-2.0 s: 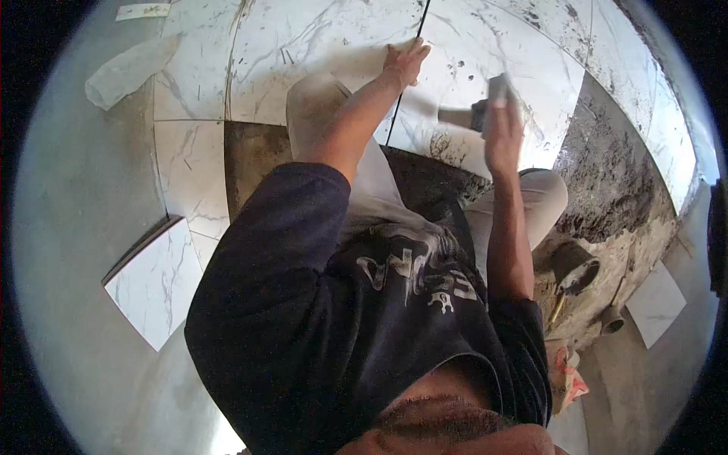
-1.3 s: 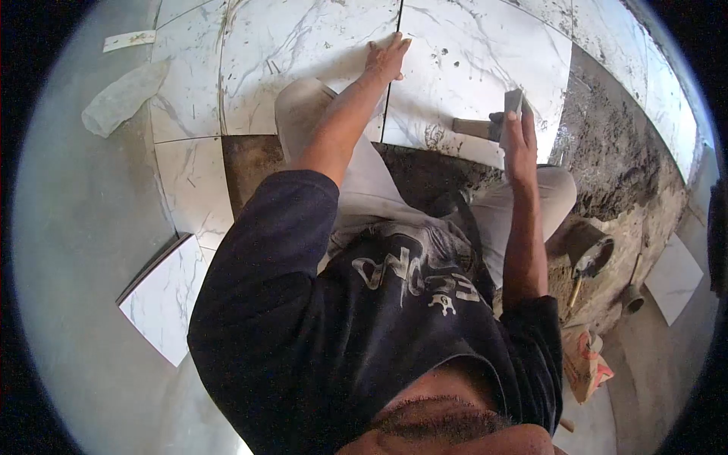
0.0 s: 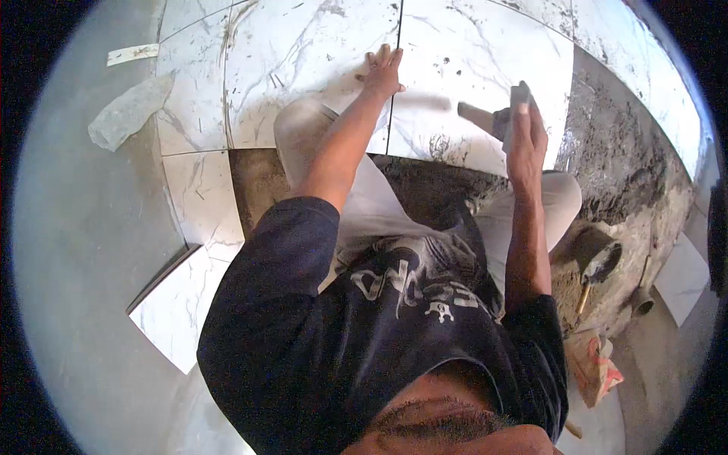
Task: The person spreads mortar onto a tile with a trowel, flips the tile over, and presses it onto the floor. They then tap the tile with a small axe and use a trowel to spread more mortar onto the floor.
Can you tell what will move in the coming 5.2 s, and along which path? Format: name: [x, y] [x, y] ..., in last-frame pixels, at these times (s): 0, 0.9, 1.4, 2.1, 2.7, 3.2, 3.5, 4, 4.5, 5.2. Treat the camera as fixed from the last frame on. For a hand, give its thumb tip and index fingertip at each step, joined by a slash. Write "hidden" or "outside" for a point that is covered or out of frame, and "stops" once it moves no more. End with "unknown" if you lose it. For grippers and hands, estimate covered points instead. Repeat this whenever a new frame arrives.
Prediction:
small axe with wooden handle: [500, 123] [470, 41] [524, 23] [580, 40] [532, 3] outside outside outside outside outside
left hand: [404, 85]/[402, 47] [408, 68]/[395, 35] [413, 44]/[382, 13] [412, 43]/[382, 12] [411, 44]/[381, 11] stops
right hand: [525, 100]/[522, 87] [479, 11]/[479, 5] [545, 3]/outside [607, 34]/[594, 25] outside outside outside outside outside outside

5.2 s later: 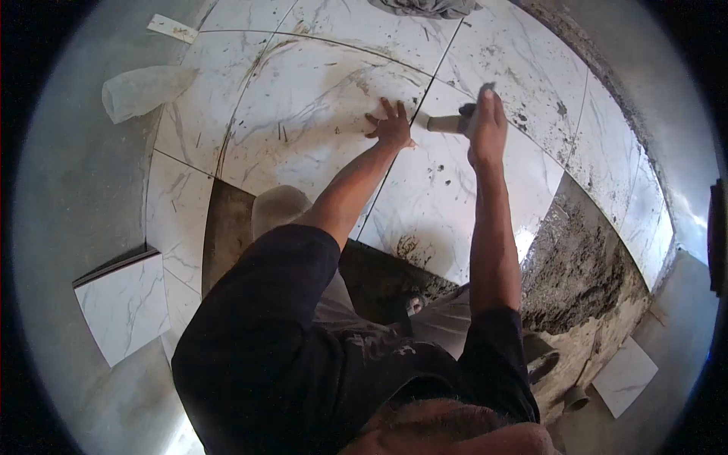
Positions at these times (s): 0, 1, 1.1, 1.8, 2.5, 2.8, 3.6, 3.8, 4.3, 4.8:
small axe with wooden handle: [466, 121] [472, 95] [470, 94] [485, 73] [505, 103] [514, 109] [496, 91] [512, 109] [565, 149] [580, 168]
left hand: [418, 142]/[400, 98] [425, 107]/[398, 77] [426, 101]/[397, 73] stops
right hand: [489, 90]/[475, 89] [489, 63]/[482, 68] [488, 62]/[480, 69] [509, 47]/[494, 51] [529, 75]/[517, 78] [542, 82]/[528, 83] [518, 68]/[504, 71] [537, 84]/[523, 87] [595, 135]/[581, 130] [609, 155]/[598, 153]

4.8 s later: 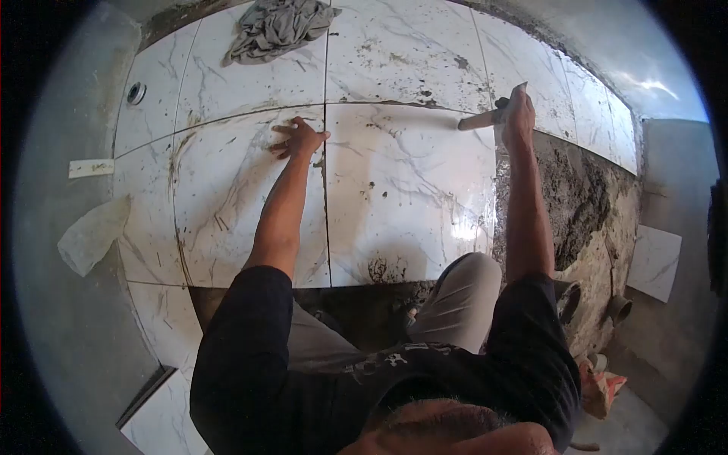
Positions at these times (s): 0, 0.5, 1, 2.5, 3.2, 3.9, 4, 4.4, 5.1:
small axe with wooden handle: [498, 114] [452, 104] [381, 104] [355, 122] [347, 254] [356, 292] [359, 296] [366, 295] [364, 311]
left hand: [328, 130]/[292, 115] [327, 132]/[292, 116] [327, 129]/[290, 116] [325, 131]/[290, 117] [220, 234]/[207, 221] [225, 225]/[216, 223] [224, 225]/[217, 221] [219, 223]/[215, 224] [304, 246]/[304, 240]
right hand: [521, 84]/[510, 87] [474, 70]/[460, 75] [388, 65]/[381, 71] [359, 80]/[357, 91] [352, 237]/[351, 219] [360, 279]/[363, 258] [360, 283]/[363, 261] [374, 287]/[376, 263] [366, 304]/[371, 275]

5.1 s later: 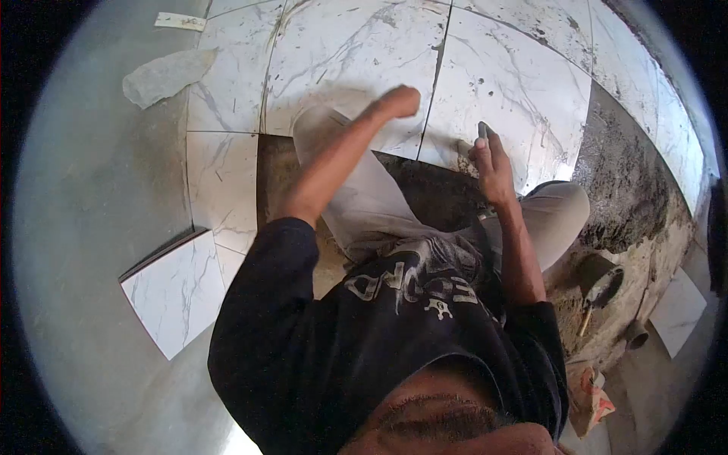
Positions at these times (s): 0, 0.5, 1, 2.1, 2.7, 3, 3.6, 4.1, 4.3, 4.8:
small axe with wooden handle: [474, 152] [484, 147] [479, 141] [478, 145] [502, 129] [541, 127] [593, 130] [601, 133] [603, 131] [606, 127]
thin tile spacer sticks: hidden hidden hidden hidden hidden hidden [538, 49] [589, 69] stops
left hand: [408, 108]/[408, 104] [418, 128]/[412, 124] [423, 136]/[423, 135] [420, 121]/[413, 119] [322, 72]/[315, 71] [328, 58]/[322, 56] [541, 55]/[542, 49] [592, 72]/[590, 68] stops
right hand: [486, 138]/[487, 125] [495, 130]/[493, 119] [488, 126]/[490, 115] [491, 123]/[486, 119] [523, 107]/[510, 113] [565, 107]/[555, 108] [609, 110]/[601, 109] [615, 124]/[608, 120] stops

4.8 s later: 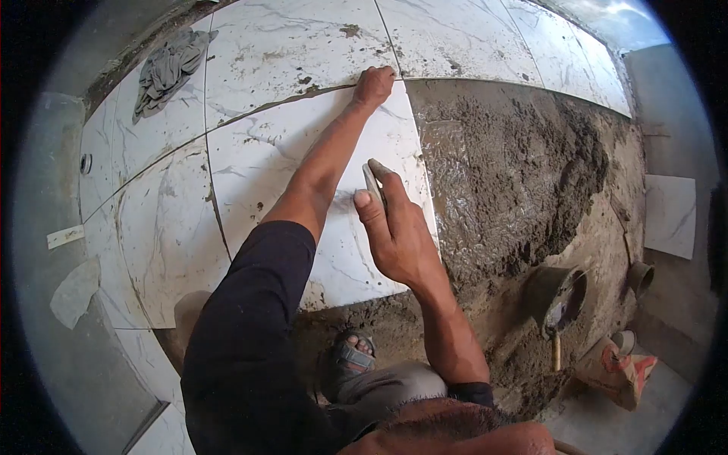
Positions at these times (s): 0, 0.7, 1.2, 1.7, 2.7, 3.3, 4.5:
small axe with wooden handle: [370, 188] [407, 204] [403, 212] [410, 231] [270, 298] [190, 244] [168, 219]
left hand: [393, 73]/[390, 72] [392, 75]/[390, 76] [380, 87]/[376, 62] [274, 287]/[292, 244] [273, 277]/[283, 240] [229, 254]/[198, 222] [230, 251]/[196, 219]
right hand: [365, 191]/[377, 169] [419, 177]/[420, 165] [415, 174]/[419, 164] [428, 187]/[420, 180] [251, 279]/[267, 263] [158, 213]/[180, 200] [140, 185]/[156, 180]

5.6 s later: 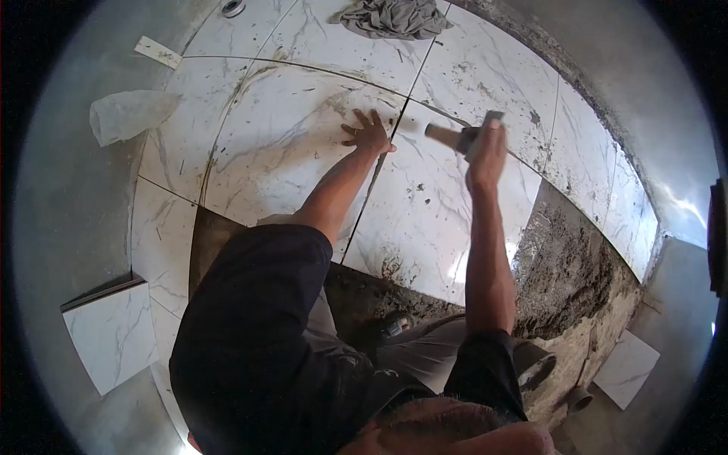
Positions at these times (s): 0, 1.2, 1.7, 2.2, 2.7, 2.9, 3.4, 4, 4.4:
small axe with wooden handle: [466, 140] [460, 149] [454, 148] [460, 156] [457, 155] [449, 152] [448, 138] [450, 136] [456, 145]
right hand: [493, 119]/[478, 122] [492, 138]/[477, 137] [490, 137]/[472, 138] [494, 147]/[480, 143] [484, 142]/[470, 137] [488, 139]/[471, 136] [478, 118]/[463, 121] [482, 121]/[461, 121] [486, 131]/[474, 131]

